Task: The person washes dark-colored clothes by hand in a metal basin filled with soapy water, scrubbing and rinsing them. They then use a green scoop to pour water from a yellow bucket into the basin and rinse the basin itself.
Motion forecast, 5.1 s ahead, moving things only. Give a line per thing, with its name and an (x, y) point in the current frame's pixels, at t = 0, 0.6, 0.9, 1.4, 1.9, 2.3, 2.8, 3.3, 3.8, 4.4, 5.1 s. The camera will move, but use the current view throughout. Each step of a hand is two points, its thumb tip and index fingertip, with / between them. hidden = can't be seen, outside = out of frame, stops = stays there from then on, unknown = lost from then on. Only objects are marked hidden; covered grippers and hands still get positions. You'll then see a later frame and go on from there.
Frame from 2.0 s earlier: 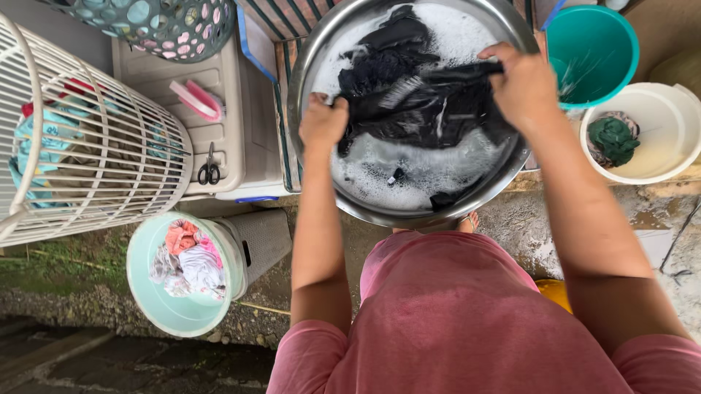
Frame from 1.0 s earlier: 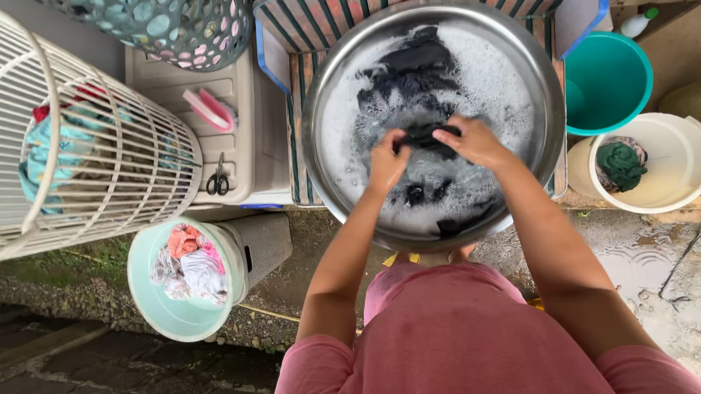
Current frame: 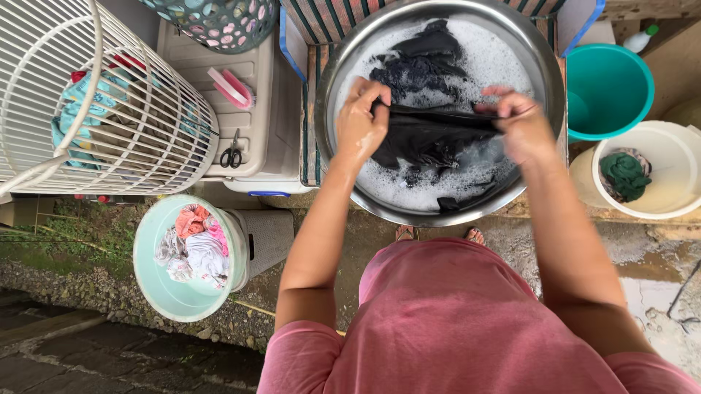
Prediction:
black garment with white print: (433, 134) (433, 147) (437, 176) (448, 107) (473, 86) (440, 163) (453, 129) (480, 81) (456, 156) (536, 79) (445, 106)
left hand: (379, 106)/(386, 102) (413, 165)/(413, 131) (419, 167)/(418, 148) (389, 72)/(406, 64) (401, 93)/(424, 43) (418, 163)/(434, 132) (424, 113)/(439, 103) (496, 17)/(482, 12) (444, 173)/(455, 129) (466, 107)/(456, 87) (398, 125)/(407, 112)
right hand: (497, 128)/(500, 117) (459, 159)/(447, 131) (462, 162)/(448, 148) (525, 74)/(485, 50) (538, 101)/(512, 47) (459, 171)/(449, 150) (481, 97)/(461, 94) (496, 58)/(509, 22) (460, 145)/(463, 139) (644, 50)/(642, 55) (456, 99)/(475, 86)

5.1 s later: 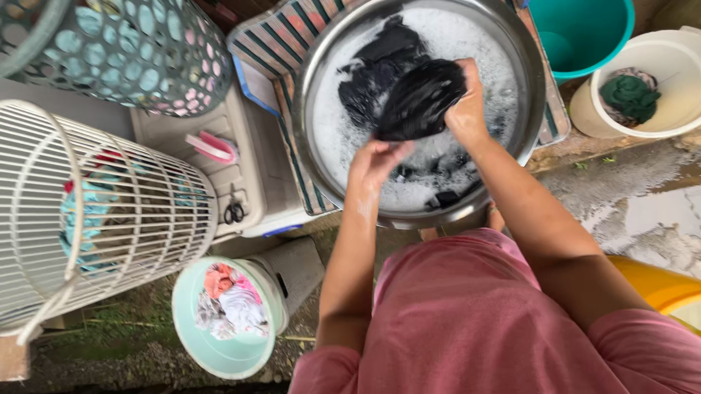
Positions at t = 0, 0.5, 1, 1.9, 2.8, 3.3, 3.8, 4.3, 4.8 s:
black garment with white print: (422, 98) (394, 140) (406, 129) (665, 79) (615, 114) stops
plain black garment: hidden hidden hidden hidden hidden (403, 144) (385, 116) (415, 137) (402, 127)
left hand: (380, 135)/(385, 119) (371, 120)/(387, 114) (391, 120)/(384, 117) (565, 102)/(558, 75) (419, 164)/(411, 149) (369, 129)/(374, 122) (309, 88)/(316, 92) (412, 150)/(398, 141) (412, 116)/(402, 111)
right hand: (428, 93)/(444, 74) (403, 170)/(377, 115) (414, 110)/(403, 113) outside (507, 107)/(504, 82) (439, 122)/(433, 110) (473, 66)/(450, 46) (432, 154)/(426, 122) (397, 145)/(399, 102)

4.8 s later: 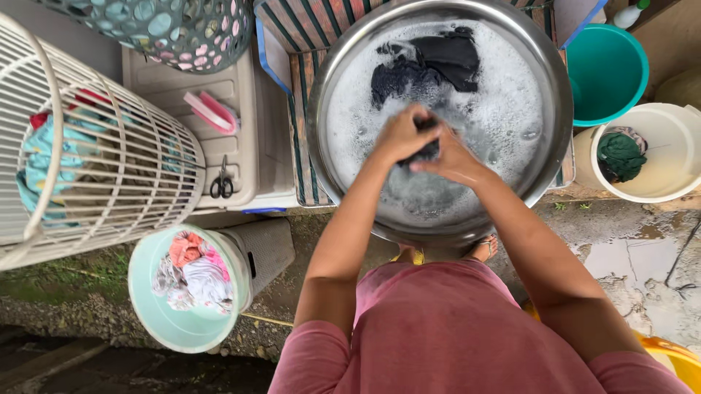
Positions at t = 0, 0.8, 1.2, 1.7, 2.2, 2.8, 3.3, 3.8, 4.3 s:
plain black garment: (423, 142) (462, 147) (451, 178) (467, 125) (462, 131) (433, 140) (459, 164) (497, 71) (490, 122)
left hand: (435, 134)/(425, 125) (437, 131)/(428, 121) (441, 158)/(432, 144) (404, 142)/(394, 121) (390, 55)/(395, 50) (449, 180)/(446, 118) (450, 182)/(438, 139) (479, 162)/(450, 117) (427, 173)/(413, 116)
right hand: (416, 161)/(428, 117) (481, 145)/(495, 113) (457, 171)/(456, 156) (519, 77)/(515, 70) (494, 82)/(495, 58) (477, 165)/(469, 140) (472, 159)/(466, 149) (554, 40)/(542, 5) (565, 98)/(544, 57)

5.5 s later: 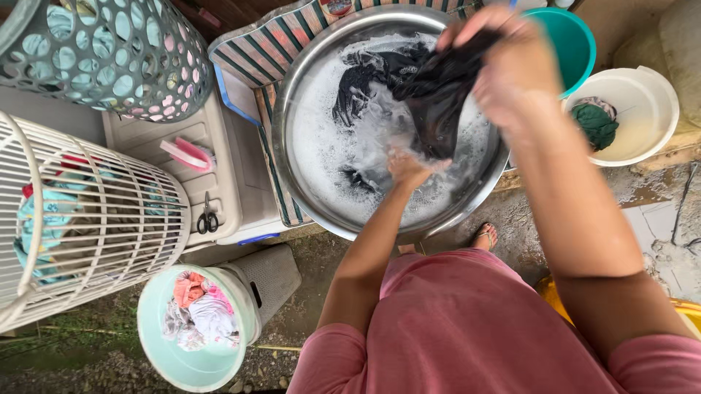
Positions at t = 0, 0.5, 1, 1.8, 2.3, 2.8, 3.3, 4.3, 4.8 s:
plain black garment: (440, 96) (430, 116) (381, 121) (401, 145) (412, 160) outside (593, 132) stops
navy patterned garment: (359, 90) (359, 90) (359, 90) (359, 90) (359, 90) (359, 90) (359, 90) (363, 150) (325, 136)
left hand: (444, 166)/(403, 143) (353, 112)/(363, 105) (334, 160)/(339, 152) (372, 148)/(367, 132) (398, 150)/(391, 130) (582, 149)/(591, 120) (496, 119)/(495, 98) (365, 178)/(353, 172) (285, 143)/(260, 125)
right hand: (483, 56)/(471, 52) (536, 119)/(544, 76) (404, 107)/(407, 94) (397, 130)/(384, 133) (439, 152)/(421, 151) outside (644, 95)/(665, 80) (375, 176)/(368, 142) (359, 136)/(351, 118)

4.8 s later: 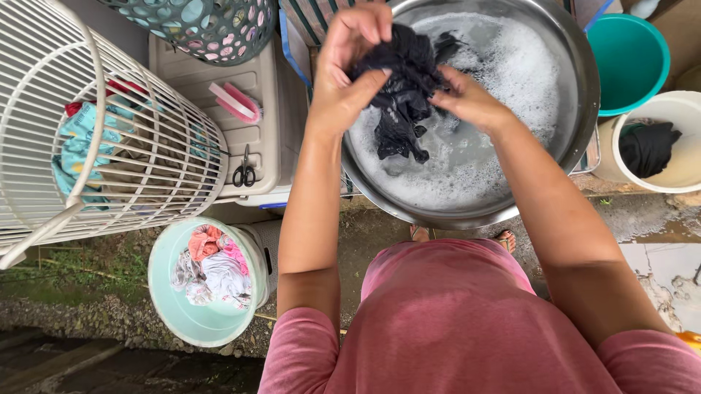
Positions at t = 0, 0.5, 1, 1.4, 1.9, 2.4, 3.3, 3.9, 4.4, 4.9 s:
navy patterned garment: (403, 88) (464, 103) (454, 140) (467, 129) (492, 107) (477, 126) (451, 174) (498, 91) (486, 104) (454, 125)
left hand: (388, 76)/(374, 46) (376, 95)/(364, 84) (441, 157)/(426, 132) (441, 166)/(431, 154) (401, 111)/(396, 94) (407, 142)/(398, 129) (435, 151)/(432, 145) (357, 66)/(371, 62) (421, 93)/(400, 63) (459, 141)/(438, 110)
right hand: (432, 97)/(426, 77) (585, 64)/(587, 56) (487, 152)/(479, 131) (480, 140)/(485, 130) (612, 58)/(604, 54) (552, 90)/(551, 54) (466, 152)/(473, 147) (641, 9)/outside (560, 67)/(558, 61) (460, 146)/(470, 126)

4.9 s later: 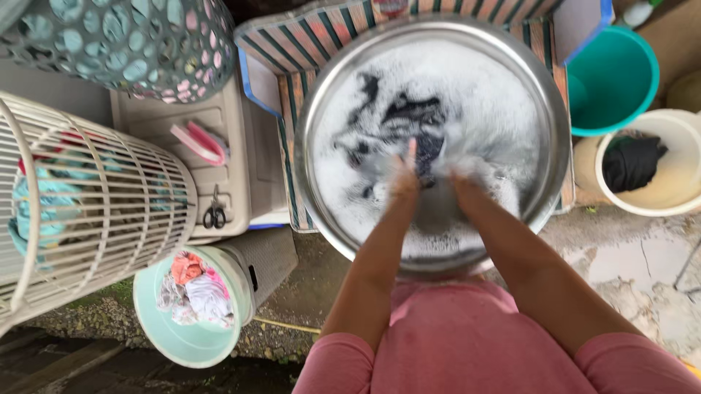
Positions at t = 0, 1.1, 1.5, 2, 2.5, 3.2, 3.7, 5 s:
navy patterned garment: (427, 159) (490, 174) (470, 146) (481, 151) (494, 158) (437, 180) (403, 202) (660, 180)
left hand: (432, 175)/(411, 142) (453, 208)/(441, 122) (458, 183)/(459, 137) (469, 196)/(456, 162) (468, 147)/(471, 140) (421, 173)/(435, 157) (377, 160)/(404, 159) (626, 182)/(617, 130)
right hand: (434, 179)/(445, 156) (551, 165)/(527, 131) (482, 166)/(488, 128) (456, 167)/(459, 148) (567, 142)/(566, 124) (479, 159)/(458, 149) (411, 222)/(419, 201) outside/(684, 152)

